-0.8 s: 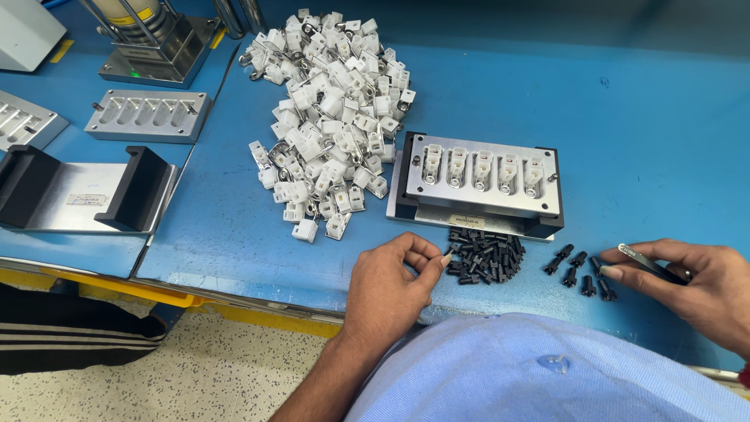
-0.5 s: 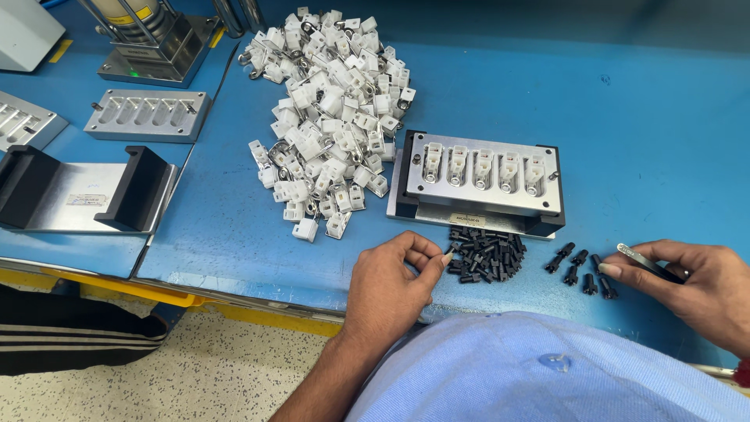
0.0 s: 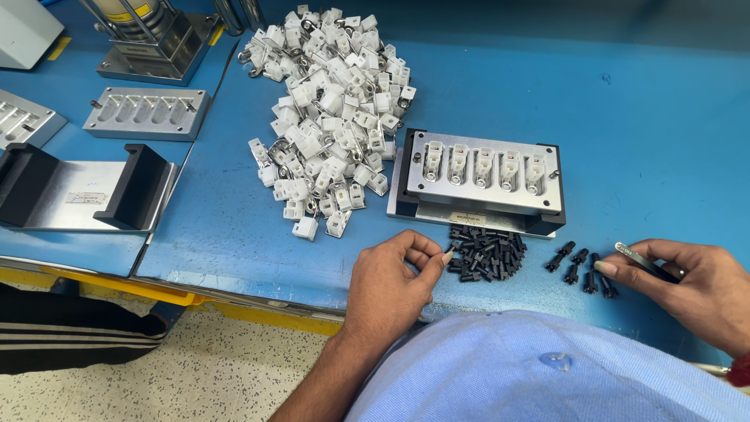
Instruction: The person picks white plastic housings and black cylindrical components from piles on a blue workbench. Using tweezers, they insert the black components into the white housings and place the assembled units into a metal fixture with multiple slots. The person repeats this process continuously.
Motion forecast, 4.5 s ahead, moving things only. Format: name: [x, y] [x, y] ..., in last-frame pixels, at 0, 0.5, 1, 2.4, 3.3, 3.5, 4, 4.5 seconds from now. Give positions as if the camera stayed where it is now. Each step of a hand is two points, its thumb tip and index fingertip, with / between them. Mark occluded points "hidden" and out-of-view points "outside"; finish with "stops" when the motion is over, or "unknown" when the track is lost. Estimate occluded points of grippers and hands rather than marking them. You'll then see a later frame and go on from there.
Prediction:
metal tweezers: [647, 263] [643, 262] [640, 260] [640, 261] [641, 259] [640, 259] [639, 253] [627, 245]
right hand: [610, 276]/[619, 277] [602, 272]/[618, 285] [601, 271]/[616, 281] [605, 270]/[617, 279] [613, 267]/[615, 271] [614, 266]/[616, 272] [609, 256]/[603, 257] [593, 247]/[588, 251]

